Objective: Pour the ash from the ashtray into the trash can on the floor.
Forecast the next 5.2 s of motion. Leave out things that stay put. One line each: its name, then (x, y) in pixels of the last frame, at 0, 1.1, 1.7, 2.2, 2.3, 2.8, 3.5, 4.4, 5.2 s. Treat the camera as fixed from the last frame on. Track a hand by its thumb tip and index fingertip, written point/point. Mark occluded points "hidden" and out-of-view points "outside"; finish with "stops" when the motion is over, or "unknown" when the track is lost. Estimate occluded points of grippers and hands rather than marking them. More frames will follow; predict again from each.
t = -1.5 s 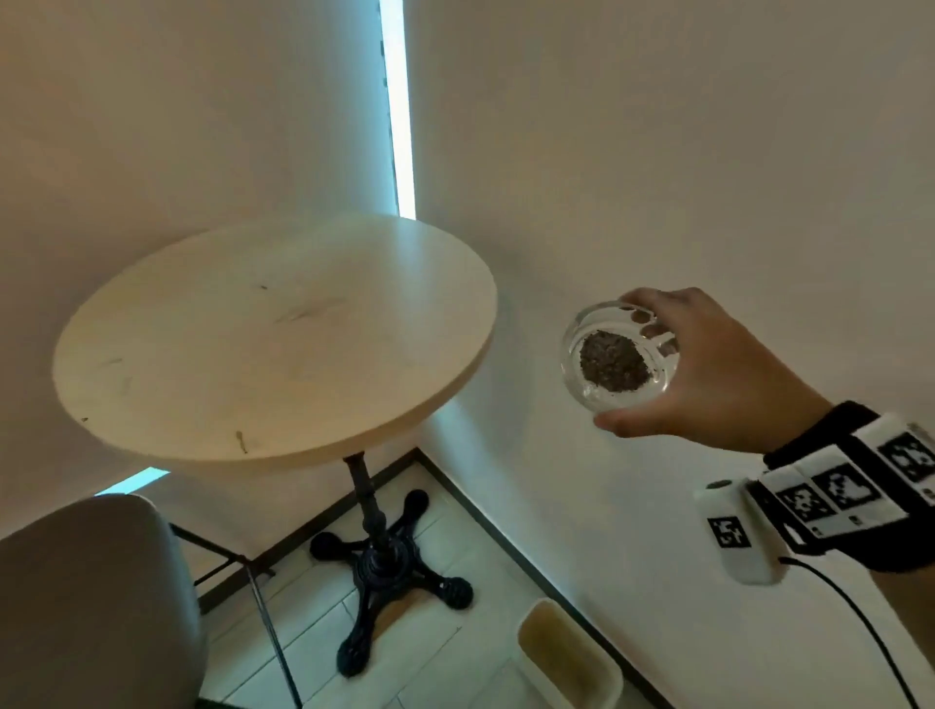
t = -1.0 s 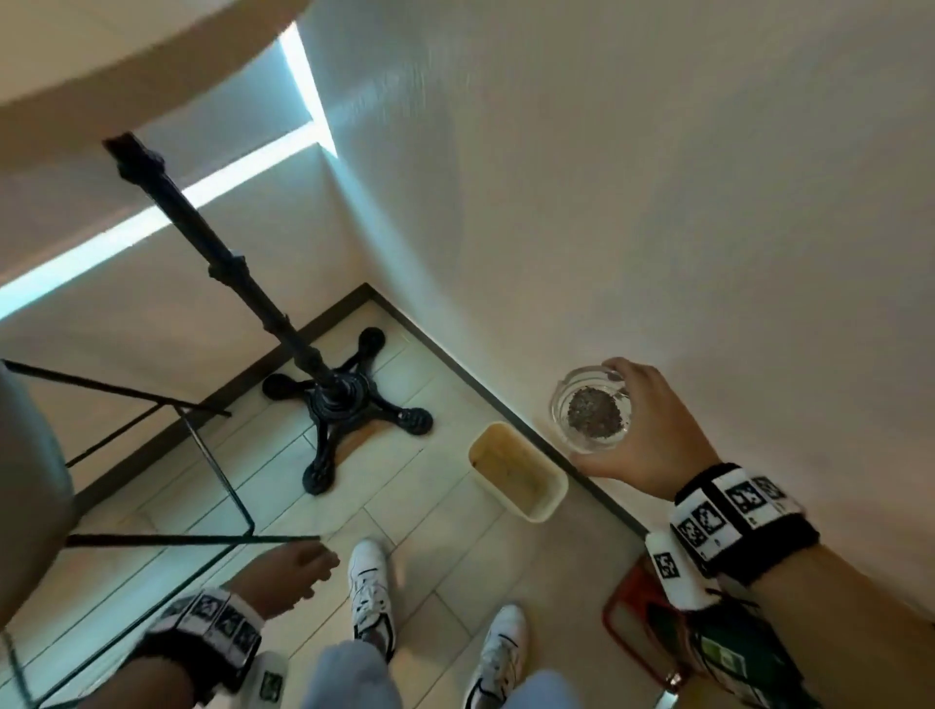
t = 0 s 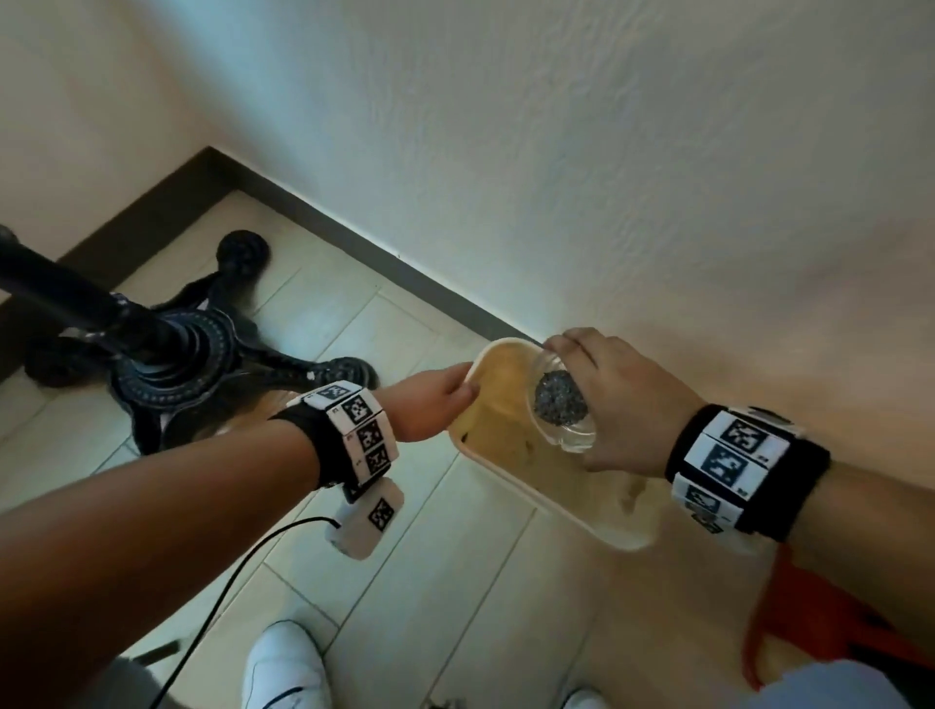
clear glass ashtray: (562, 401) (532, 377) (526, 387) (529, 393) (531, 386) (525, 389) (508, 412) (518, 401) (521, 399)
left hand: (479, 385)/(481, 375) (457, 341)/(458, 356) (455, 342)/(459, 352) (453, 341)/(456, 353) (454, 340)/(457, 353) (452, 335)/(454, 350) (452, 334)/(450, 353) (449, 328)/(441, 348) (449, 326)/(443, 344)
right hand: (575, 465)/(550, 341) (568, 386)/(511, 338) (555, 393)/(504, 352) (563, 399)/(508, 356) (562, 401)/(508, 355) (556, 410)/(504, 350) (539, 408)/(489, 384) (545, 400)/(492, 361) (540, 390)/(496, 364)

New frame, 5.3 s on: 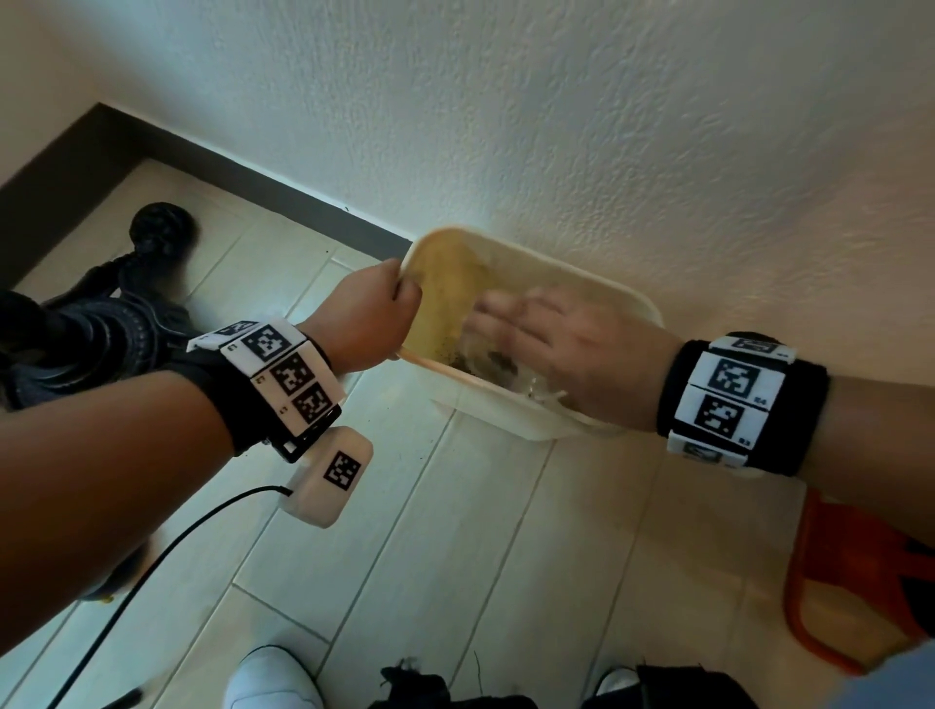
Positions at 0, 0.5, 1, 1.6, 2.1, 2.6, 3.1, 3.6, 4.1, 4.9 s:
clear glass ashtray: (510, 352) (513, 353) (501, 353) (505, 345) (502, 353) (506, 353) (502, 348) (510, 345) (519, 329) (518, 322)
right hand: (532, 337)/(476, 314) (532, 337)/(475, 311) (522, 333)/(464, 317) (518, 333)/(470, 303) (516, 335)/(462, 314) (521, 339)/(466, 311) (523, 328)/(469, 314) (535, 337)/(474, 303) (541, 330)/(481, 284) (529, 364)/(491, 266)

